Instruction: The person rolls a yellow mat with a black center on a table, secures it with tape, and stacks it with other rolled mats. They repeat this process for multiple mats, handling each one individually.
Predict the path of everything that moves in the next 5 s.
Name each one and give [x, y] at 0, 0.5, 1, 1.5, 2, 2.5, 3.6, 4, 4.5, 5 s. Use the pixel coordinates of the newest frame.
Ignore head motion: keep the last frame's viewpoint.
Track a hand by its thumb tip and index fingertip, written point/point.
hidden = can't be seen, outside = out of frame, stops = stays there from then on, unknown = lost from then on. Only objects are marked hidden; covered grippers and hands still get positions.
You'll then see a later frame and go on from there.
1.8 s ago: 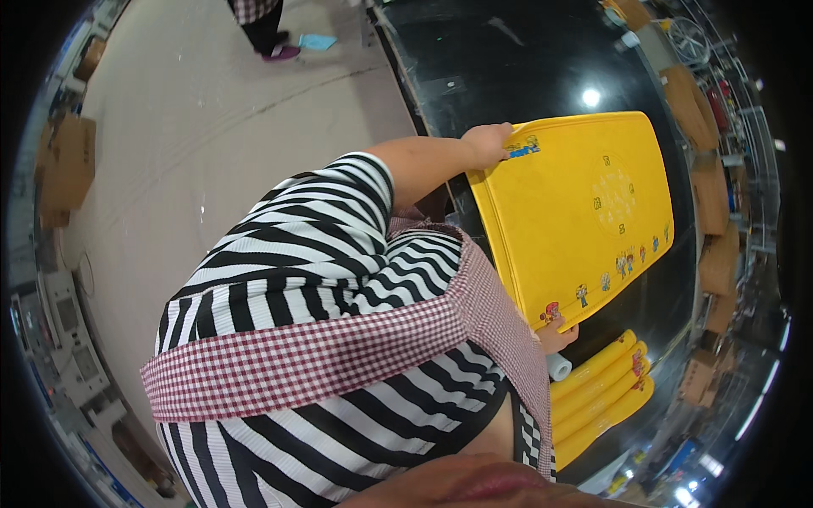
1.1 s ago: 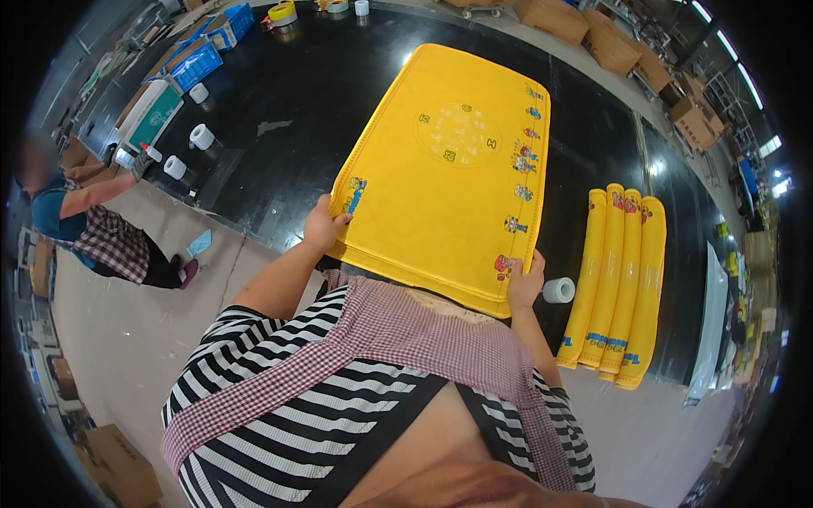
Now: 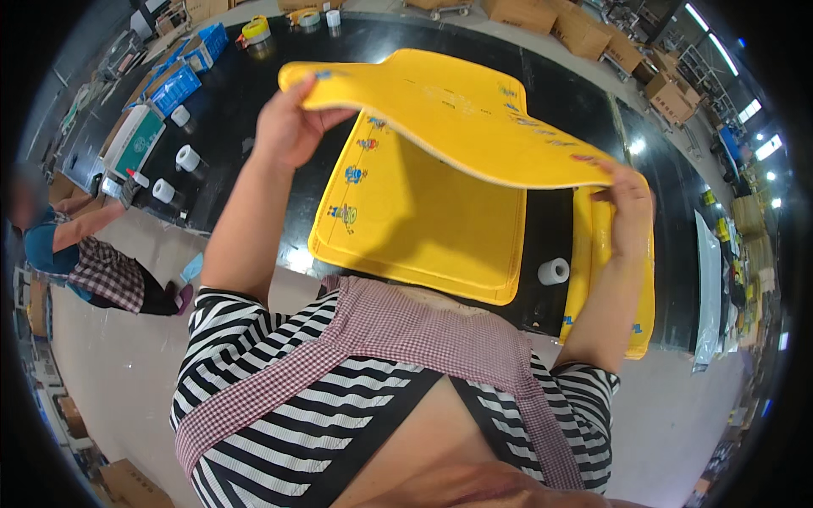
yellow mat with black backing: [464, 121] [507, 85] [447, 161] [440, 167] [437, 173] [436, 169] [445, 155] [436, 158] [431, 163] [437, 152]
left hand: [307, 73]/[329, 71] outside [376, 156]/[376, 126] [338, 190]/[327, 182] [328, 213]/[316, 213] [342, 205]/[344, 198] [362, 178]/[354, 172] [353, 208]/[337, 185] [343, 230]/[352, 235] [404, 212]/[407, 191]

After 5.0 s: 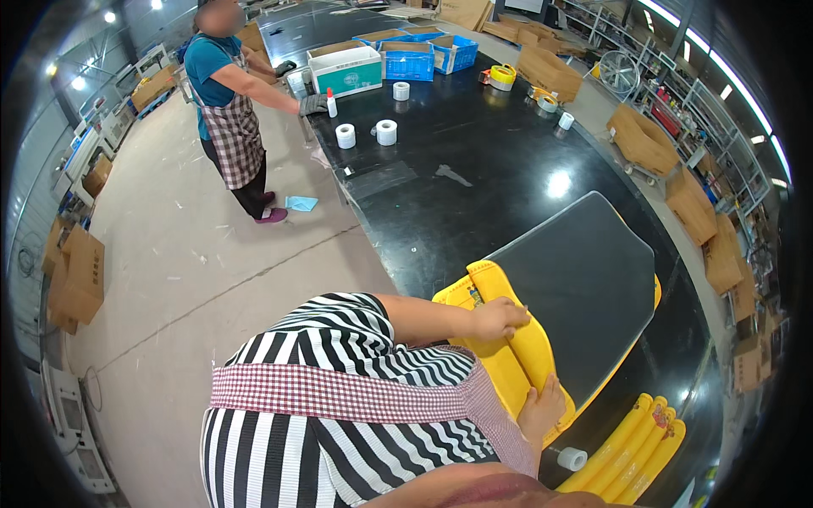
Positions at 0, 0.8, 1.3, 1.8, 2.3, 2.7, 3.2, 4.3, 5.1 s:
yellow mat with black backing: [572, 305] [563, 310] [550, 322] [547, 324] [547, 327] [550, 321] [548, 322] [551, 319] [568, 301]
left hand: [513, 331]/[527, 317] [485, 351]/[505, 344] [479, 352]/[491, 350] [493, 342]/[491, 337] [475, 324]/[486, 324] [484, 322]/[481, 312] [483, 320]/[473, 302] [474, 324]/[492, 306] [543, 292]/[541, 285]
right hand: [534, 394]/[552, 376] [515, 399]/[528, 385] [512, 396]/[513, 384] [518, 388]/[520, 388] [527, 405]/[525, 389] [530, 405]/[529, 390] [530, 407]/[531, 406] [517, 410]/[541, 393] [560, 365]/[576, 356]

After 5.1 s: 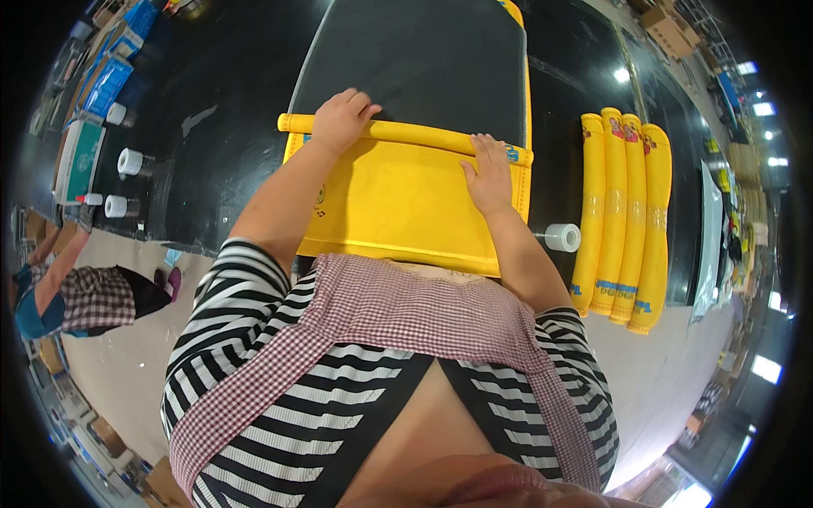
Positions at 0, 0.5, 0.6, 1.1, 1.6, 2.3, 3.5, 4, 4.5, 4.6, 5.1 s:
yellow mat with black backing: [413, 95] [420, 101] [413, 129] [408, 157] [409, 130] [422, 103] [418, 125] [404, 213] [421, 205] stops
left hand: [377, 112]/[369, 107] [371, 155]/[368, 138] [365, 197]/[362, 177] [384, 185]/[384, 146] [401, 170]/[392, 131] [403, 124]/[396, 101] [419, 140]/[413, 115] [382, 228]/[386, 190] [398, 221]/[421, 189] stops
right hand: [467, 159]/[475, 138] [472, 164]/[476, 151] [469, 205]/[473, 191] [473, 208]/[479, 182] [457, 161]/[464, 131] [445, 130]/[456, 108] [449, 152]/[460, 120] [437, 234]/[447, 196] [495, 198]/[506, 176] [561, 204]/[570, 193] [558, 238]/[563, 231]

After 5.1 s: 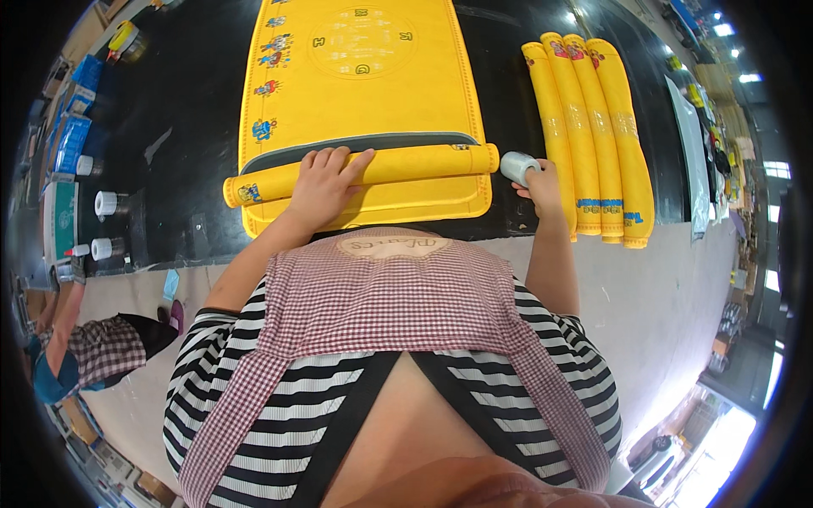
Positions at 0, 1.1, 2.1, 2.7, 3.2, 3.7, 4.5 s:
yellow mat with black backing: [371, 166] [354, 167] [353, 179] [350, 147] [350, 126] [356, 112] [351, 106]
roll of clear tape: [520, 168] [372, 155] [361, 206] [368, 184] [350, 128] [365, 90] [367, 116]
left hand: [356, 187]/[371, 151] [371, 161]/[370, 133] [334, 151]/[333, 146] [343, 173]/[342, 120] [334, 142]/[335, 114] [357, 130]/[345, 99] [355, 119]/[350, 93]
right hand: [526, 168]/[530, 162] [370, 148]/[372, 101] [369, 194]/[367, 134] [365, 181]/[357, 146] [352, 133]/[347, 114] [367, 86]/[364, 89] [364, 120]/[363, 96]

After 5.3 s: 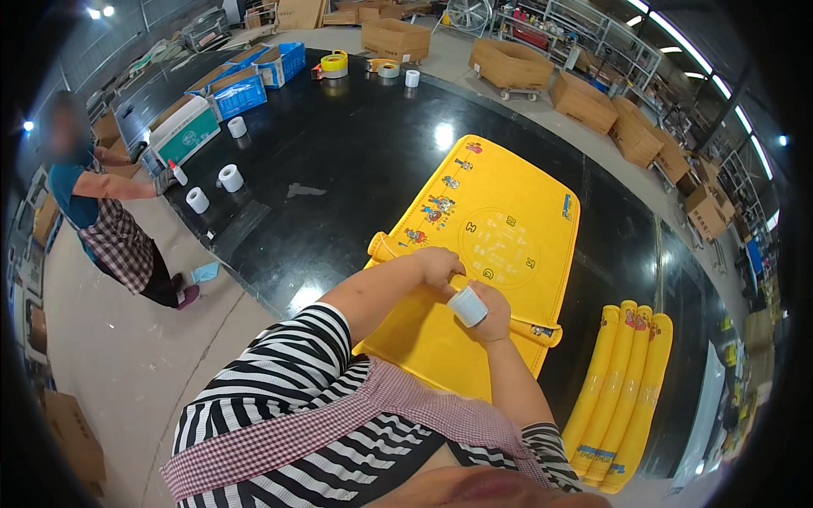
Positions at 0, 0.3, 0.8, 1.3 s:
roll of clear tape: [467, 306] [471, 311] [475, 311] [485, 310]
right hand: [458, 309]/[468, 287] [456, 311]/[467, 287] [472, 296]/[473, 288] [479, 295]/[478, 282]

